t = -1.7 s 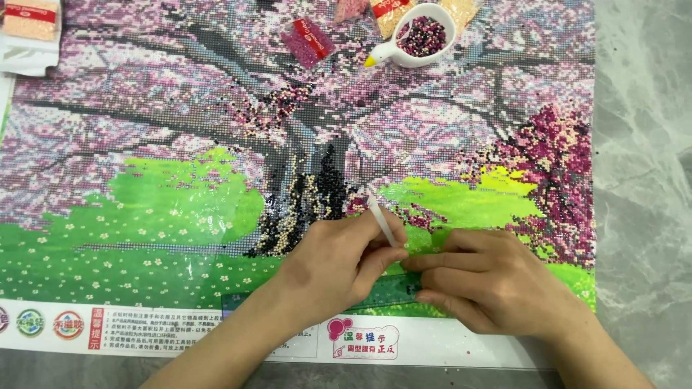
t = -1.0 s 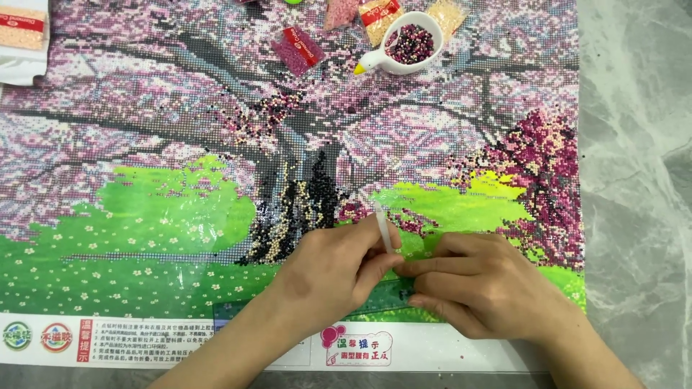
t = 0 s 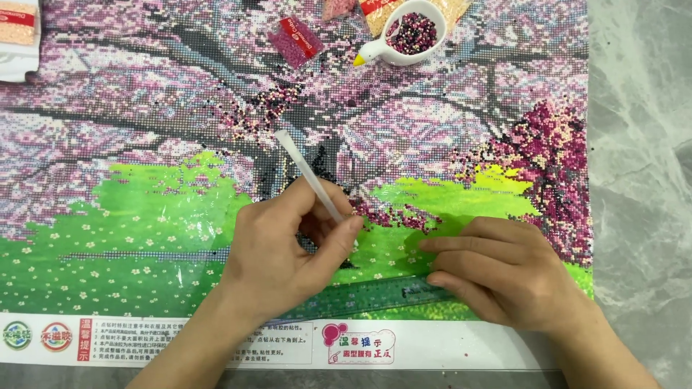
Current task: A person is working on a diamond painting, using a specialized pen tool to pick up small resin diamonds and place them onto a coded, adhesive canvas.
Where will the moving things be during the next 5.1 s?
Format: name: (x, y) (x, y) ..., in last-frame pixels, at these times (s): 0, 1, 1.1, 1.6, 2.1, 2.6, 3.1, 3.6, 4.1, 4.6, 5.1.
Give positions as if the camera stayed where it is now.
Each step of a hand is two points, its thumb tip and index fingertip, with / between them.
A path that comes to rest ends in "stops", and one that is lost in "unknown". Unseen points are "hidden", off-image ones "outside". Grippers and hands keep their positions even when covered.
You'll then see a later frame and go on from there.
white translucent diamond painting pen: (318, 188) (344, 217) (343, 218) (342, 221) (334, 215) (339, 218) (343, 222) (360, 253) (370, 257) stops
transparent blue plastic ruler: (368, 296) (363, 334) (364, 334) (371, 333) stops
left hand: (357, 223)/(347, 215) (355, 253)/(349, 244) (353, 257)/(347, 248) (355, 262)/(346, 252) (367, 249)/(361, 237) (372, 253)/(364, 242) (377, 256)/(371, 249) (415, 291)/(403, 273) (420, 303)/(407, 279) (418, 295)/(403, 274) (419, 298)/(404, 276)
right hand: (430, 278)/(431, 263) (405, 348)/(421, 335) (397, 346)/(416, 330) (385, 313)/(417, 308) (416, 304)/(413, 280) (420, 285)/(420, 278) (424, 285)/(434, 276) (441, 321)/(464, 309) (459, 327)/(473, 317) (457, 324)/(472, 309) (454, 324)/(472, 308)

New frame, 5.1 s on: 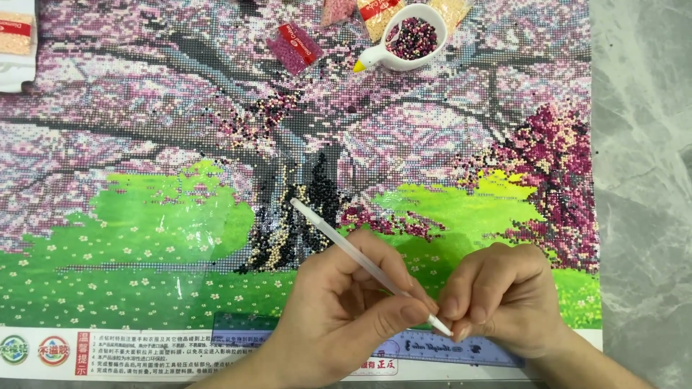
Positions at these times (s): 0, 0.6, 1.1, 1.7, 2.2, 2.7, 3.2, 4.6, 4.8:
white translucent diamond painting pen: (371, 267) (372, 268) (370, 265) (334, 236) hidden outside outside (375, 176) (375, 186)
left hand: (421, 311)/(406, 288) (423, 314)/(406, 289) (424, 308)/(406, 286) (398, 269)/(377, 251) unknown
right hand: (458, 337)/(476, 319) (458, 334)/(476, 317) (454, 331)/(473, 312) (530, 264)/(555, 247) (583, 77)/(619, 47) (512, 14)/outside (505, 22)/(533, 3) outside outside

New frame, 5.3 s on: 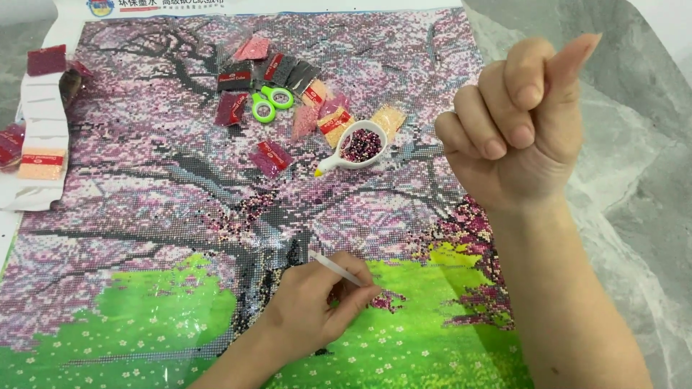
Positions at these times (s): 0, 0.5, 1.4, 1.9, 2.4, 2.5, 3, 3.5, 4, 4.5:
white translucent diamond painting pen: (344, 272) (353, 279) (377, 294) (373, 287) (304, 252) (311, 255) (351, 274) (355, 276) stops
left hand: (375, 292)/(367, 286) (386, 300)/(377, 291) (397, 307)/(394, 299) (396, 306)/(392, 295) (346, 266)/(340, 262) (354, 270)/(347, 269) (373, 290)/(370, 282) stops
right hand: (588, 41)/(526, 104) (583, 51)/(523, 120) (576, 56)/(530, 103) (570, 56)/(530, 101) (582, 53)/(531, 99) (582, 55)/(528, 99) (576, 58)/(531, 102) (570, 62)/(538, 104) (569, 64)/(539, 103) (572, 71)/(545, 103)

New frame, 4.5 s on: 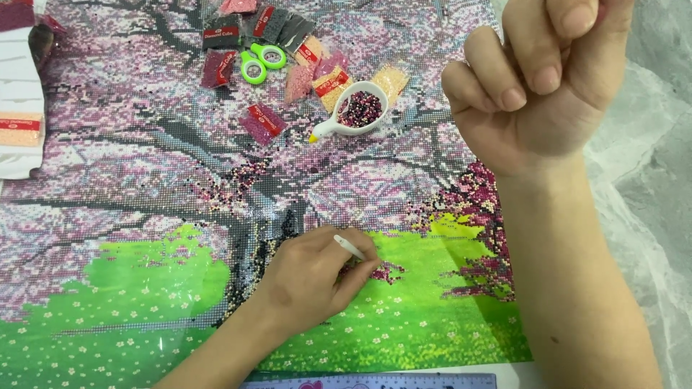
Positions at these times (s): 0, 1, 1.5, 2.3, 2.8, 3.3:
right hand: outside/(579, 40) outside/(569, 48) outside/(575, 47) outside/(588, 47) outside/(578, 67) (630, 0)/(578, 64)

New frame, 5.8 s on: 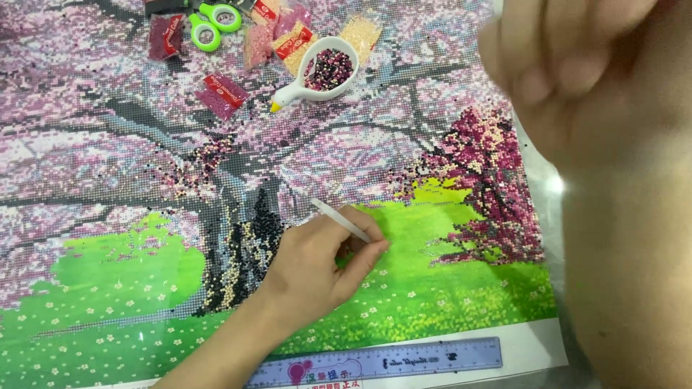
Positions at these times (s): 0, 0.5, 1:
white translucent diamond painting pen: (346, 224) (343, 237) (345, 253)
right hand: (669, 17)/(555, 90) (403, 304)/(423, 278) (401, 282)/(403, 276)

